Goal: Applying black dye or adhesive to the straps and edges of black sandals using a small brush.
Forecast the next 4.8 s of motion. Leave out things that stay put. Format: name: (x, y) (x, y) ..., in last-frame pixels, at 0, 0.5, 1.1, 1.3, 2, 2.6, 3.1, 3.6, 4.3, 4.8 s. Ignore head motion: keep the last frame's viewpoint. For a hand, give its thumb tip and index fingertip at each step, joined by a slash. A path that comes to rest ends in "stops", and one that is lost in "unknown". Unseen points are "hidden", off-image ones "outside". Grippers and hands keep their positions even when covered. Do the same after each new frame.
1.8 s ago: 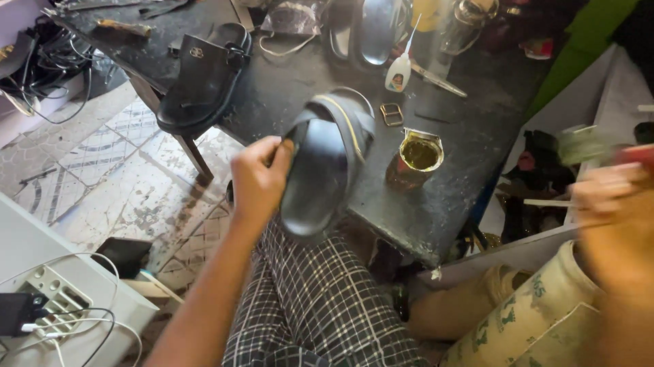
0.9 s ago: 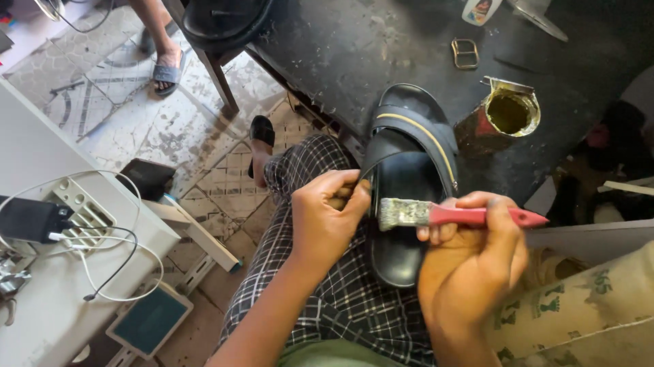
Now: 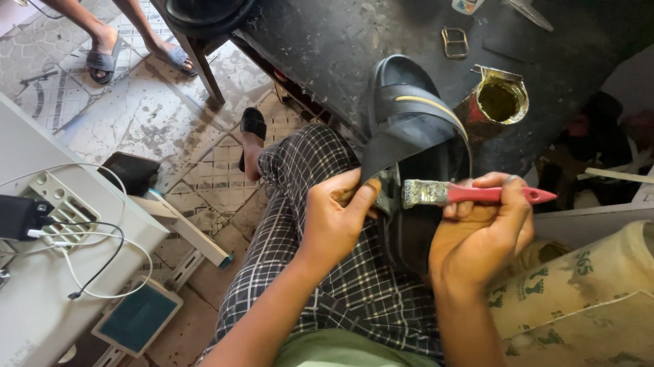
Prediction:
black sandal with gold-striped cross straps: (415, 163) (429, 161) (457, 142) (448, 147) (420, 142) (413, 136) (431, 131) (434, 131) (438, 133) (445, 139)
small red-handled brush: (476, 195) (506, 191) (514, 206) (507, 198) (506, 156) (463, 168) (485, 153) (493, 160) (503, 169) (511, 173)
left hand: (375, 184)/(385, 180) (398, 175)/(392, 184) (413, 173)/(413, 156) (406, 172)/(404, 165) (385, 160)/(378, 163) (386, 154)/(378, 167) (400, 156)/(392, 145) (409, 155)/(397, 142) (418, 160)/(403, 151) (425, 164)/(409, 151)
right hand: (521, 183)/(490, 186) (559, 197)/(509, 196) (581, 222)/(525, 196) (573, 207)/(516, 187) (540, 143)/(511, 149) (449, 150)/(451, 161) (466, 130)/(468, 138) (471, 142)/(475, 147) (486, 139)/(487, 152) (489, 148)/(489, 160)

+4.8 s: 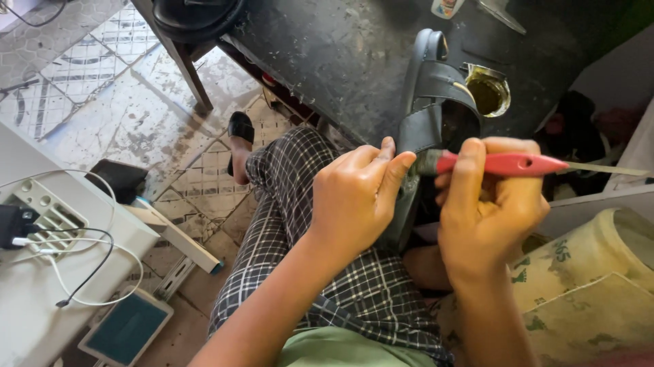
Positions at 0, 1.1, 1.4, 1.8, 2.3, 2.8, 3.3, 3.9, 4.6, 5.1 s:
black sandal with gold-striped cross straps: (427, 135) (433, 131) (431, 132) (433, 131) (435, 127) (439, 126) (434, 129) stops
small red-handled brush: (488, 163) (468, 201) (491, 205) (476, 198) (493, 187) (485, 179) (474, 187) (543, 173) (499, 170) (486, 146)
left hand: (409, 158)/(395, 147) (406, 151)/(396, 151) (405, 148)/(392, 156) (409, 148)/(394, 162) (415, 150)/(401, 156) (414, 149)/(399, 154) (408, 148)/(395, 156) (409, 148)/(394, 160) (409, 146)/(394, 158) (404, 144)/(391, 154)
right hand: (468, 141)/(467, 152) (456, 179)/(458, 186) (478, 181)/(480, 189) (463, 178)/(466, 185) (475, 164)/(479, 171) (464, 158)/(469, 163) (454, 168)/(457, 172) (498, 151)/(502, 160) (480, 149)/(480, 155) (468, 126)/(468, 137)

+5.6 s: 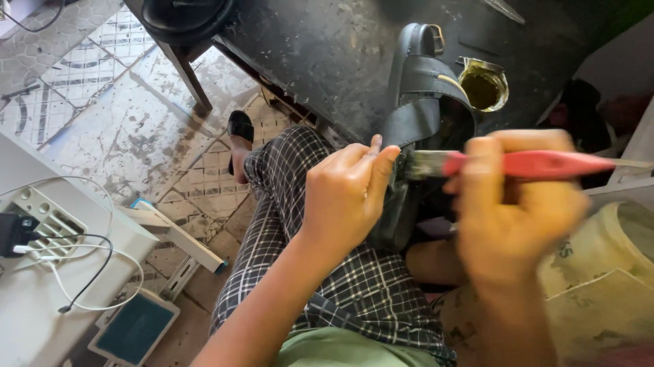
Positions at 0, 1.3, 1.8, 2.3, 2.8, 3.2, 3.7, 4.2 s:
black sandal with gold-striped cross straps: (419, 135) (424, 137) (416, 138) (405, 142) stops
small red-handled brush: (507, 164) (489, 194) (630, 158) (607, 69) (492, 74) (539, 59) (512, 100) hidden
left hand: (392, 149)/(380, 157) (398, 152)/(385, 156) (389, 147)/(376, 161) (367, 137)/(350, 169) (364, 135)/(347, 170) (365, 137)/(354, 164) stops
right hand: (481, 136)/(484, 146) (474, 165)/(472, 174) (553, 137)/(556, 146) (624, 66)/(636, 64) (483, 70)/(494, 83) (554, 27)/(560, 46) (538, 82)/(540, 98) unknown

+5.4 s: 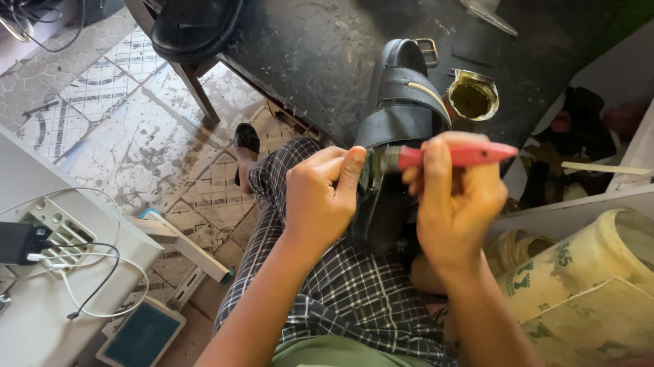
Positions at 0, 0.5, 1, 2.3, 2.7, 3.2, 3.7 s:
black sandal with gold-striped cross straps: (396, 143) (393, 140) (385, 145) (389, 146) (391, 146) (391, 149) (384, 150)
small red-handled brush: (441, 156) (424, 155) (410, 121) (417, 167) (418, 193) (469, 192) (421, 134)
left hand: (362, 148)/(354, 166) (355, 147)/(347, 170) (356, 149)/(352, 167) (347, 144)/(339, 178) (350, 146)/(341, 179) (351, 145)/(339, 177) (358, 154)/(355, 167)
right hand: (432, 147)/(427, 148) (410, 148)/(408, 149) (404, 114)/(404, 119) (398, 162)/(399, 165) (400, 190)/(404, 191) (462, 179)/(465, 174) (402, 121)/(406, 131)

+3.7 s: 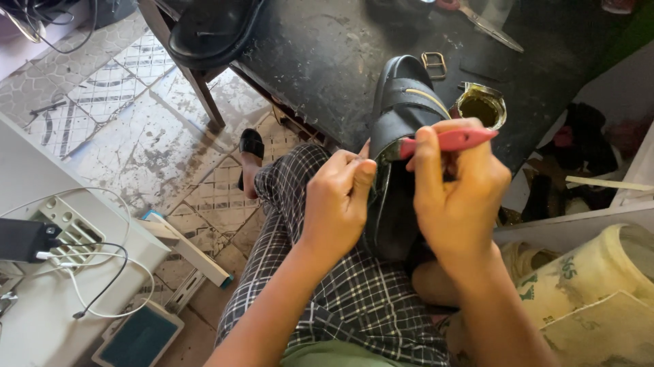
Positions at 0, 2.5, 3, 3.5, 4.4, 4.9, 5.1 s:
black sandal with gold-striped cross straps: (399, 157) (389, 165) (390, 167) (361, 127) (368, 137) stops
small red-handled brush: (437, 143) hidden (459, 178) (464, 121) (478, 83) (610, 76) (523, 97)
left hand: (374, 161)/(368, 173) (343, 152)/(351, 140) (339, 158)/(348, 152) (340, 165)/(344, 160) (276, 152)/(302, 176) (362, 110)/(373, 80) (380, 122)/(393, 99)
right hand: (420, 130)/(422, 139) outside (460, 201)/(471, 160) (449, 130)/(472, 98) (513, 57)/(504, 67) outside (523, 87)/(526, 93)

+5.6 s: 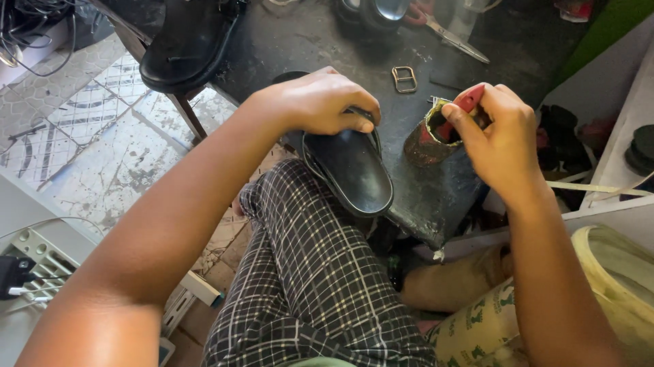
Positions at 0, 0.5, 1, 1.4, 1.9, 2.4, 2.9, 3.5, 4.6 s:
black sandal with gold-striped cross straps: (339, 145) (335, 145) (323, 151) (294, 150) (292, 148) (305, 137) (318, 135) (323, 133) (308, 202)
small red-handled brush: (465, 104) (500, 96) (496, 120) (479, 127) (487, 129) (495, 132) (504, 135) hidden (380, 146)
left hand: (368, 134)/(375, 123) (376, 129)/(370, 124) (349, 112)/(345, 108) (309, 104)/(303, 102) (300, 97)/(291, 99) (306, 86)/(291, 86) (326, 99)/(305, 88) (330, 111)/(317, 88) (294, 160)/(287, 149)
right hand: (448, 108)/(457, 110) (507, 73)/(512, 84) (518, 99)/(513, 117) (507, 106)/(504, 125) unknown

